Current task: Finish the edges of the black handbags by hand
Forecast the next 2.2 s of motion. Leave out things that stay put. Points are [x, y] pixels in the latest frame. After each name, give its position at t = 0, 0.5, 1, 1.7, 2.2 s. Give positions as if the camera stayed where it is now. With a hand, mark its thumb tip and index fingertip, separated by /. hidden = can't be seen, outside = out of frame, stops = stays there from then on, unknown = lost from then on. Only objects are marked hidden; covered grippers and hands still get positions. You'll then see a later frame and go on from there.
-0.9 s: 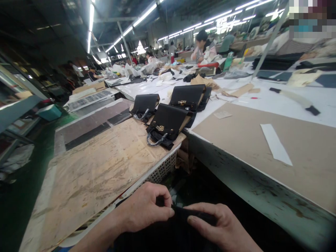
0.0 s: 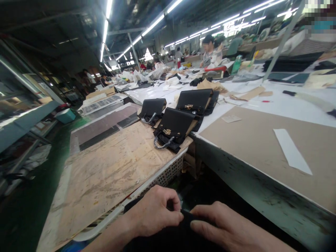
black handbag: [176, 235] [159, 224] [159, 226] [147, 224] [147, 227]
left hand: [180, 216]/[178, 216] [161, 207]/[159, 205] [161, 203]/[158, 205] [150, 213]/[153, 201] [146, 210]/[149, 207]
right hand: [191, 223]/[195, 233] [186, 217]/[189, 229] unknown

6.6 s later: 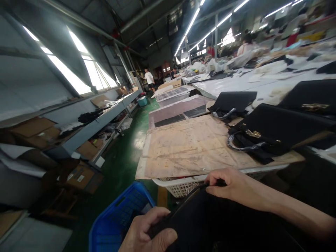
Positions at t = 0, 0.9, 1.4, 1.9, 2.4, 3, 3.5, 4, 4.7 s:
black handbag: [207, 223] [203, 226] [203, 220] [202, 214] [209, 214] [207, 211] [217, 209] [221, 209] [224, 208]
left hand: [175, 230]/[175, 222] [173, 228]/[176, 229] unknown
right hand: [207, 188]/[215, 193] [207, 187]/[215, 193] [202, 187]/[208, 193] [203, 186]/[208, 193] [206, 186]/[210, 192] [209, 188]/[213, 194] [223, 192]/[228, 198] [225, 189]/[229, 195] outside/[257, 195]

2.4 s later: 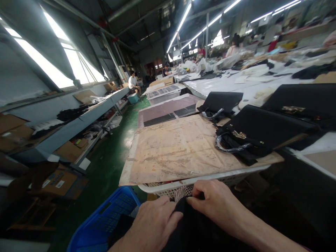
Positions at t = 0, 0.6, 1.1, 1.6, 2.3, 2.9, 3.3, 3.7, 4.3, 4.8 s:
black handbag: [194, 231] [192, 228] [202, 225] [207, 225] [210, 224] [228, 236] [240, 244] outside outside outside
left hand: [178, 211]/[178, 218] [187, 203]/[192, 210] [192, 205]/[188, 213] [196, 210]/[199, 211] [201, 198]/[199, 204] [201, 214]/[215, 198] [243, 221]/[236, 215] [244, 219]/[238, 220] [244, 218]/[239, 218] [249, 224]/[243, 222]
right hand: [192, 196]/[195, 203] [194, 199]/[199, 205] [210, 205]/[215, 211] [212, 200]/[215, 206] outside/[245, 207] unknown

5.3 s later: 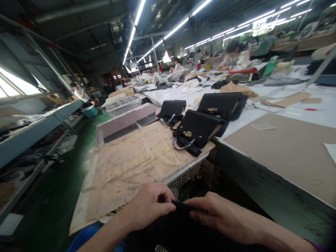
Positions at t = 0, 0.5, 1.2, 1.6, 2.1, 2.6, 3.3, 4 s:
black handbag: [176, 231] [175, 236] [169, 227] [169, 224] [176, 225] [182, 227] [178, 229] [178, 228]
left hand: [173, 208]/[170, 211] [172, 209]/[169, 212] [155, 212]/[158, 206] [157, 205]/[159, 203] [163, 206]/[162, 206] [161, 204]/[162, 207] [158, 212]/[160, 206] [159, 206]/[158, 204]
right hand: [194, 216]/[187, 221] [195, 223]/[189, 235] [179, 212]/[171, 215] [177, 208]/[173, 214] [178, 207]/[172, 207] [173, 208]/[165, 210] [170, 207]/[177, 215] [172, 208]/[184, 210]

